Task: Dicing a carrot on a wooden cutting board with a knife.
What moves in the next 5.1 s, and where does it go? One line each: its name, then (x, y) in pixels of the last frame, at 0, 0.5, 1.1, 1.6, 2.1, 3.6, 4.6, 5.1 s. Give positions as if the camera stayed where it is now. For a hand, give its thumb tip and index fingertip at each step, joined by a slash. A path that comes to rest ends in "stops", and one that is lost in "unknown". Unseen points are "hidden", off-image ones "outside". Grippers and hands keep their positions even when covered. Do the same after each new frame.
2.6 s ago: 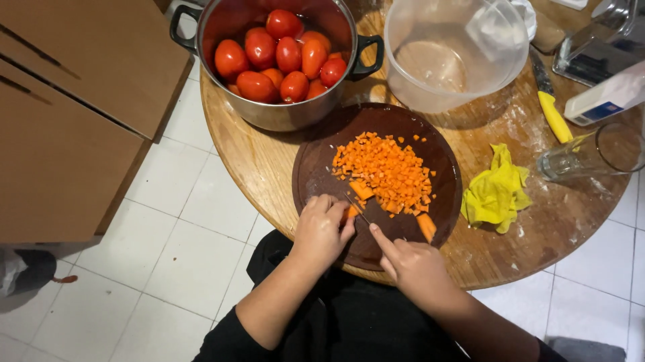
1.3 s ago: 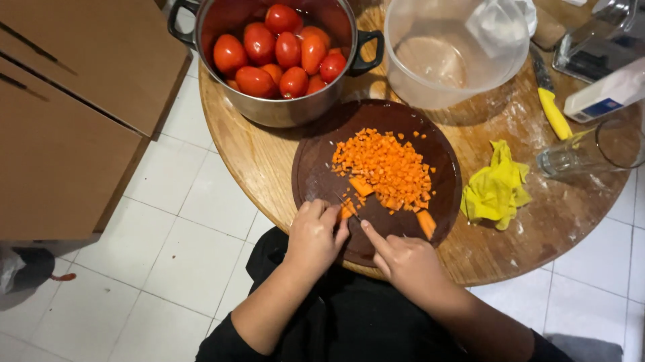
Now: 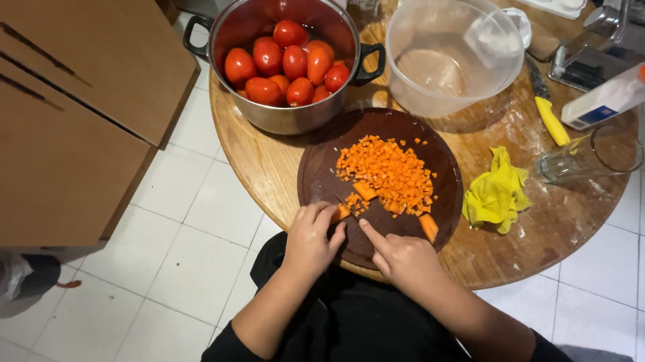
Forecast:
black-handled knife: (358, 218) (346, 212) (348, 213) (346, 217) (347, 217) (354, 225) (373, 234) (385, 203)
short carrot chunk: (365, 190) (365, 190) (365, 190) (365, 190) (365, 190) (365, 190) (372, 192) (353, 218)
left hand: (342, 225)/(335, 208) (341, 221)/(338, 214) (342, 222)/(336, 212) (339, 221)/(335, 214) (338, 221)/(333, 213) (338, 218)/(334, 213) (376, 196)/(374, 186) (360, 224)/(358, 214)
right hand: (376, 254)/(363, 223) (367, 254)/(353, 220) (370, 251)/(356, 221) (367, 253)/(354, 222) (370, 256)/(356, 224) (382, 263)/(364, 231) (401, 268)/(383, 239) (407, 240)/(396, 211)

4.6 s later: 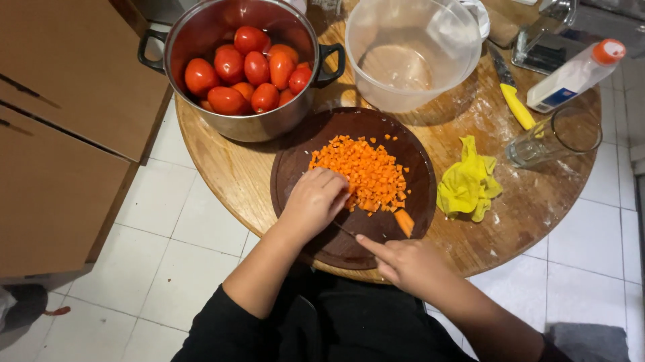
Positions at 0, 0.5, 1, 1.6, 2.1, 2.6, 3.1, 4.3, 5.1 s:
black-handled knife: (350, 234) (359, 203) (358, 232) (344, 225) (339, 222) (356, 226) (356, 238) (340, 238) (340, 239)
short carrot chunk: (346, 193) (328, 220) (327, 223) (327, 224) (329, 225) (324, 224) (328, 235) stops
left hand: (347, 197)/(344, 187) (333, 226)/(332, 216) (328, 234)/(327, 219) (326, 232)/(328, 220) (326, 234)/(331, 221) (324, 234)/(322, 210) (324, 239)/(321, 231) (329, 244)/(323, 236) (327, 243)/(325, 235)
right hand: (380, 266)/(359, 238) (383, 237)/(370, 210) (396, 262)/(371, 236) (376, 258)/(351, 229) (370, 253)/(344, 224) (391, 258)/(369, 232) (397, 272)/(367, 241) (369, 270)/(344, 240) (366, 270)/(344, 241)

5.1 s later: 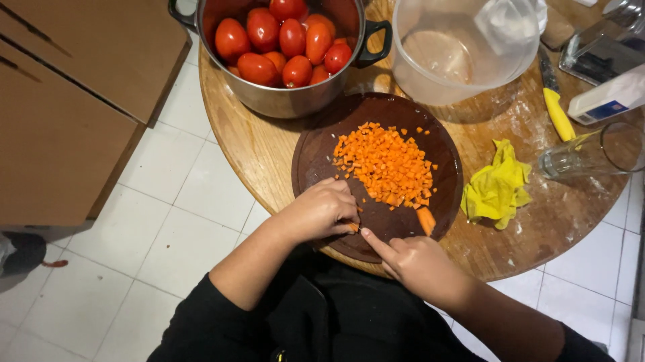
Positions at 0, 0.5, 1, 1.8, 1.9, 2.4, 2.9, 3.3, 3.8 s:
black-handled knife: (361, 229) (359, 228) (362, 233) (378, 217) (383, 213) (377, 235) (366, 231) (361, 228) (375, 235)
right hand: (384, 264)/(365, 232) (385, 261)/(365, 231) (386, 266)/(366, 234) (406, 260)/(391, 227) (408, 254)/(397, 222) (415, 270)/(388, 241) (404, 261)/(373, 232) (393, 259)/(367, 230) (419, 271)/(387, 240)

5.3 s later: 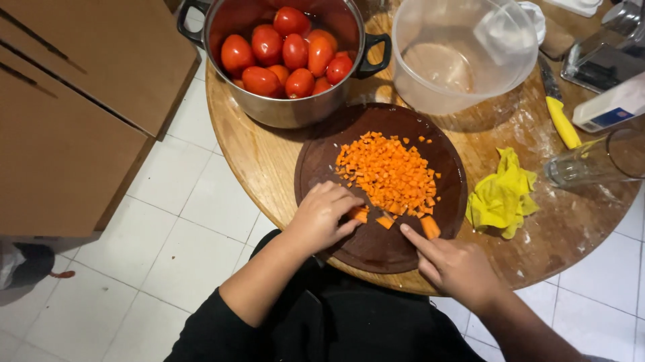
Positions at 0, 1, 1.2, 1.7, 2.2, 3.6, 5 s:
black-handled knife: (393, 220) (371, 218) (370, 208) (363, 216) (364, 218) (359, 220) (429, 224)
left hand: (358, 224)/(360, 204) (355, 218)/(348, 210) (355, 218)/(346, 209) (352, 219)/(346, 211) (349, 219)/(341, 211) (346, 221)/(339, 217) (392, 237)/(381, 224)
right hand: (421, 259)/(405, 229) (385, 256)/(375, 224) (385, 246)/(375, 215) (383, 256)/(371, 225) (384, 256)/(372, 224) (379, 259)/(367, 227) (452, 266)/(444, 233)

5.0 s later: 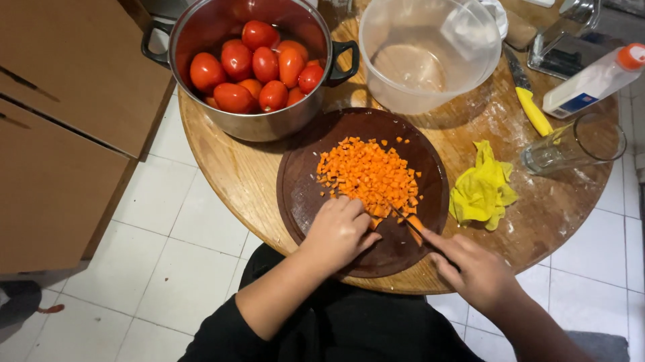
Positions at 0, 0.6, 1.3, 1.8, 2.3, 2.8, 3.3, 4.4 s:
black-handled knife: (409, 223) (397, 227) (361, 237) (353, 233) (352, 232) (346, 225) (371, 224) (348, 221)
flat carrot slice: (374, 222) (357, 222) (338, 222) (337, 222) (336, 222) (339, 225) (343, 218) (340, 217)
left hand: (375, 240)/(362, 228) (365, 239)/(362, 226) (341, 234)/(332, 233) (340, 234)/(334, 229) (339, 233)/(333, 229) (338, 236)/(333, 231) (342, 227)/(332, 222) (340, 227)/(333, 224)
right hand: (435, 262)/(424, 231) (419, 262)/(415, 237) (388, 275)/(374, 244) (379, 271)/(363, 244) (379, 269)/(363, 241) (371, 259)/(357, 232) (391, 260)/(379, 231) (368, 254)/(355, 227)

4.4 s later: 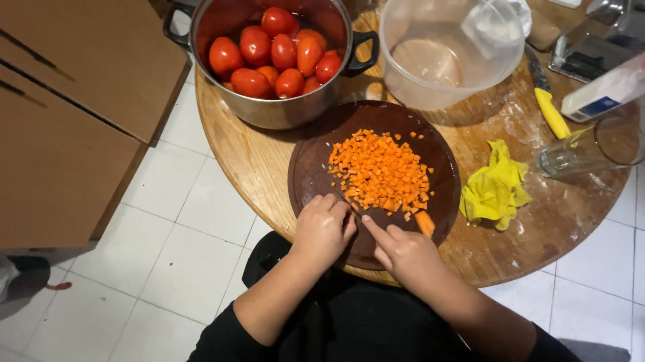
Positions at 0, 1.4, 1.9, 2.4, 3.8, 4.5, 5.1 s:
black-handled knife: (359, 213) (380, 190) (387, 174) (374, 233) (349, 226) stops
tapered carrot chunk: (424, 223) (348, 219) (343, 223) (342, 227) stops
left hand: (352, 218)/(345, 215) (349, 224)/(342, 210) (349, 230)/(343, 206) (336, 235)/(335, 219) (333, 235)/(334, 222) stops
right hand: (378, 247)/(366, 219) (388, 215)/(395, 202) (392, 202)/(402, 189) (419, 263)/(387, 236) (386, 252)/(357, 226) (395, 264)/(366, 236) (386, 261)/(360, 233)

